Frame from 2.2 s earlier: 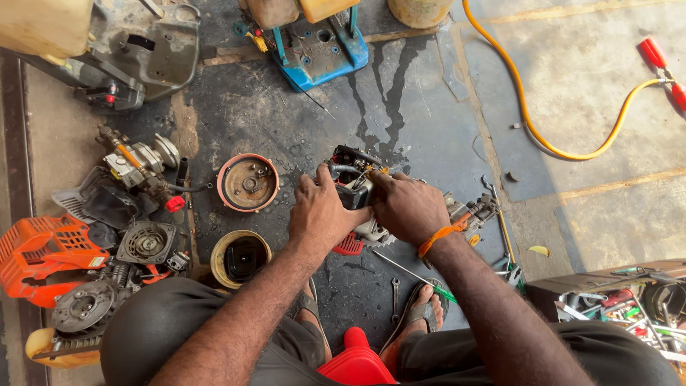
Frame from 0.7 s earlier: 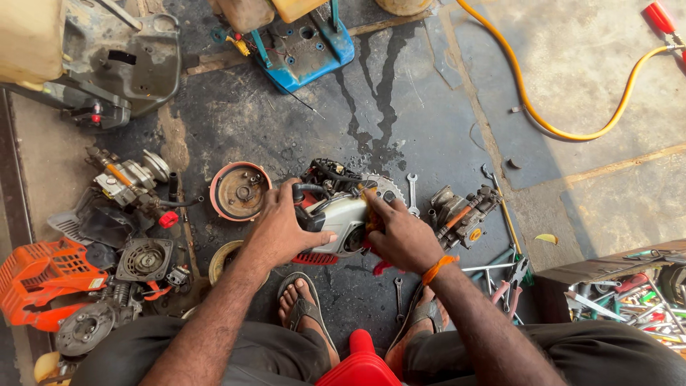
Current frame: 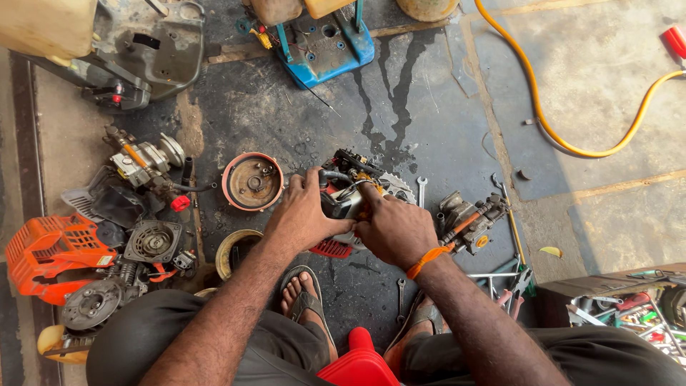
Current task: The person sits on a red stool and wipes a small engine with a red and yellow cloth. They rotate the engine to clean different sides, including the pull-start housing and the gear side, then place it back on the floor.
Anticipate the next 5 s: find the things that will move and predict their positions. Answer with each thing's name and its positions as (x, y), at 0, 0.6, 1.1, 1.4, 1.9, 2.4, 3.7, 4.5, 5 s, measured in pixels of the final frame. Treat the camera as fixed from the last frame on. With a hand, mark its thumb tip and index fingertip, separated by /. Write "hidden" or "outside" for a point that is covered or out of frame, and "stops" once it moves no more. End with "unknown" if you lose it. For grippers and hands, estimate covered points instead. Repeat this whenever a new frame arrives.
small white and red engine: (345, 206) (352, 206) (359, 207) (359, 208) (354, 208) (361, 205) (364, 200) stops
red, yellow and black cloth: (370, 200) (374, 209) (420, 219) (419, 195) (385, 189) (417, 203) (388, 201) (393, 237) (356, 277)
left hand: (353, 229)/(313, 165) (358, 229)/(316, 167) (360, 227)/(314, 169) (362, 228)/(316, 172) (356, 222)/(315, 169) (357, 218)/(314, 166) (369, 207)/(322, 158) (375, 192)/(325, 151) (372, 189)/(322, 152)
right hand: (363, 226)/(366, 183) (375, 232)/(376, 177) (418, 215)/(429, 196) (416, 195)/(430, 177) (385, 214)/(388, 191) (418, 195)/(420, 189) (393, 218)/(393, 204) (402, 232)/(399, 232) (358, 256)/(356, 257)

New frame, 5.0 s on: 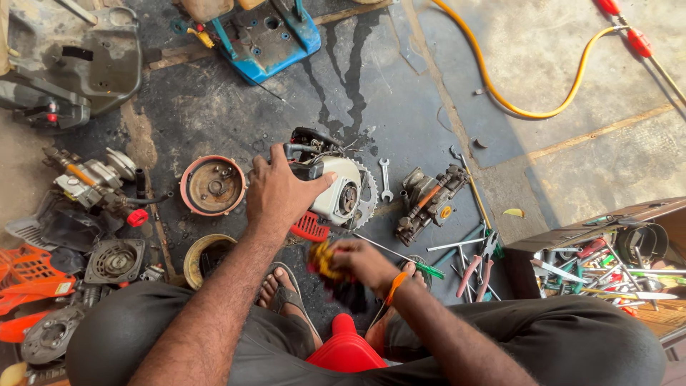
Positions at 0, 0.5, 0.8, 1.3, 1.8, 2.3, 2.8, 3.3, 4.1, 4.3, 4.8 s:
small white and red engine: (327, 187) (327, 188) (331, 190) (327, 195) (327, 197) (332, 197) (327, 195) (333, 193) (343, 186) (345, 189) (357, 178)
red, yellow and black cloth: (332, 268) (371, 187) (382, 220) (368, 183) (394, 180) (367, 170) (404, 201) (397, 209) (419, 202) (391, 182) (354, 228)
left hand: (332, 178)/(278, 148) (330, 183)/(277, 150) (333, 184)/(282, 144) (328, 199)/(283, 149) (329, 199)/(284, 150) (335, 203)/(291, 153) (327, 197)/(272, 143) (317, 171)/(293, 150) (333, 157)/(309, 139) (332, 155)/(310, 144) (348, 132)/(319, 138)
right hand: (331, 247)/(330, 248) (362, 199)/(369, 187) (380, 215)/(387, 204) (367, 188)/(370, 181) (390, 173)/(391, 167) (366, 180)/(368, 169) (419, 173)/(401, 182) (405, 179)/(389, 190) (428, 164)/(422, 176) (380, 193)/(399, 160) (347, 252)/(353, 233)

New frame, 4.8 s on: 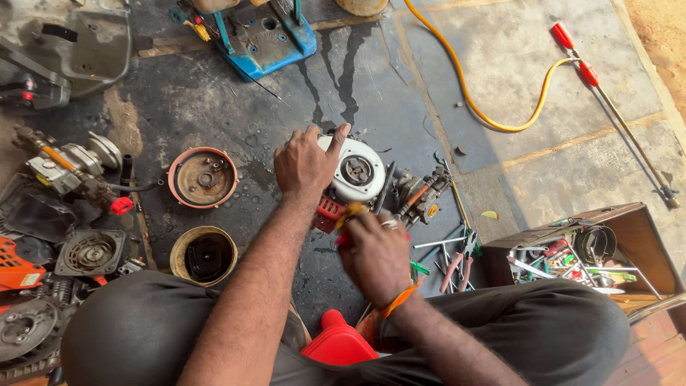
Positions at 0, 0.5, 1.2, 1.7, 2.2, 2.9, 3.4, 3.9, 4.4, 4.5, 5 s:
small white and red engine: (349, 177) (341, 178) (329, 168) (329, 168) (329, 168) (329, 168) (332, 167) (332, 168) stops
red, yellow and black cloth: (349, 223) (438, 192) (442, 190) (449, 175) (406, 162) (406, 162) (391, 179) (396, 172) (399, 177) (400, 177) (535, 157)
left hand: (345, 131)/(313, 137) (333, 138)/(323, 138) (397, 183)/(396, 175) (363, 172)/(359, 168) (347, 222)/(342, 209) (342, 244)/(340, 226) (357, 229)/(350, 225) (360, 235)/(354, 224) (352, 233)/(345, 227) (354, 233)/(345, 225) (367, 237)/(349, 217)
right hand: (342, 247)/(348, 227) (446, 190)/(436, 171) (451, 204)/(416, 163) (435, 174)/(425, 169) (386, 158)/(390, 151) (391, 167)/(388, 163) (386, 164)/(389, 160) (390, 162)/(392, 159) (397, 171)/(402, 168) (402, 169)/(406, 168) (518, 121)/(526, 121)

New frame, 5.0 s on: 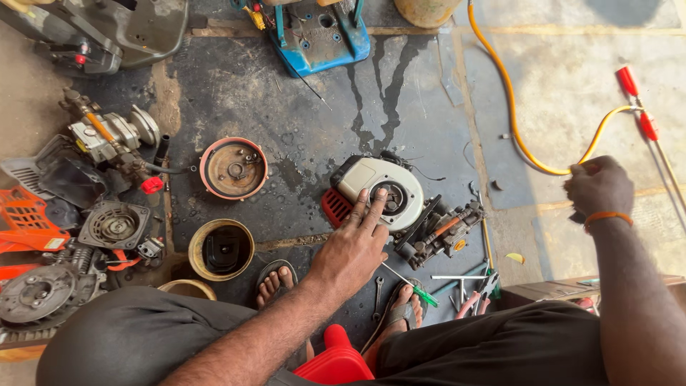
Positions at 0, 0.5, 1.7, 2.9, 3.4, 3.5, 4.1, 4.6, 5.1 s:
red, yellow and black cloth: (578, 206) (527, 205) (406, 205) (392, 238) (379, 243) (399, 241) (409, 240) (416, 173) (417, 263)
left hand: (387, 257)/(373, 233) (377, 244)/(390, 165) (386, 223)/(360, 149) (373, 238)/(361, 147) (375, 242)/(368, 150) (371, 241)/(366, 148) (365, 239)/(378, 149) (392, 234)/(379, 152) (381, 238)/(380, 156)
right hand: (567, 164)/(575, 166) (523, 174)/(521, 179) (390, 229)/(411, 208) (395, 231)/(399, 235) (390, 223)/(381, 227) (416, 219)/(407, 221) (425, 205)/(406, 228) (423, 191)/(423, 178) (418, 256)/(416, 243)

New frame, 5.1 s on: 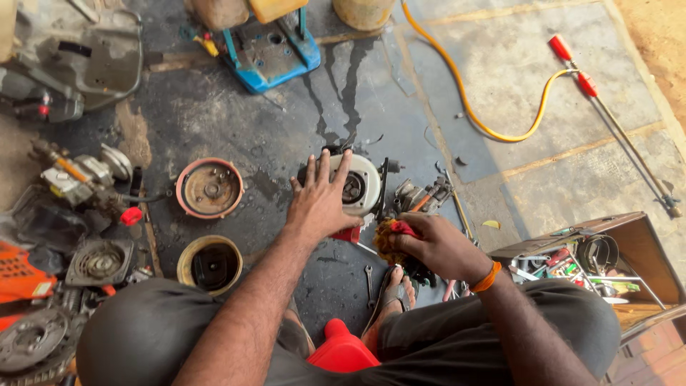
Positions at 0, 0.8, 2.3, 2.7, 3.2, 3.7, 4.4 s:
small white and red engine: (349, 191) (338, 184) (334, 182) (332, 180) (333, 181) (336, 178) (336, 184)
red, yellow and black cloth: (398, 243) (383, 153) (387, 181) (404, 207) (360, 225) (386, 216) (388, 196)
left hand: (362, 229)/(346, 152) (375, 227)/(358, 155) (361, 217)/(367, 160) (365, 185)/(361, 155) (368, 183)/(365, 155) (372, 179)/(366, 151) (334, 146)/(389, 138)
right hand: (396, 236)/(394, 225) (379, 160)/(395, 165) (393, 173)/(400, 173) (419, 187)/(402, 190) (361, 211)/(359, 213) (385, 208)/(384, 208) (395, 192)/(401, 161)

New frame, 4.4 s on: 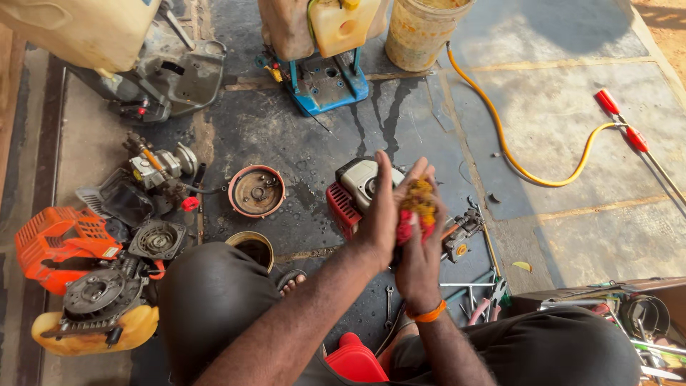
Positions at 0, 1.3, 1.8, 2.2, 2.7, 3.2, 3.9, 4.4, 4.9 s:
red, yellow and black cloth: (417, 212) (525, 224) (532, 238) (536, 244) (533, 207) (398, 182) (500, 164) (403, 191) (404, 189)
left hand: (374, 160)/(424, 163) (241, 385)/(211, 373) outside (293, 369)/(320, 371) (167, 177)/(193, 164) (395, 149)/(410, 174) (397, 142)/(389, 145) (407, 246)/(360, 189) (401, 250)/(370, 185)
right hand: (424, 209)/(433, 183) (539, 199)/(519, 199) (545, 211)/(525, 212) (542, 210)/(523, 211) (557, 178)/(531, 177) (391, 193)/(397, 171) (517, 137)/(487, 144) (406, 206)/(405, 185) (401, 206)/(406, 183)

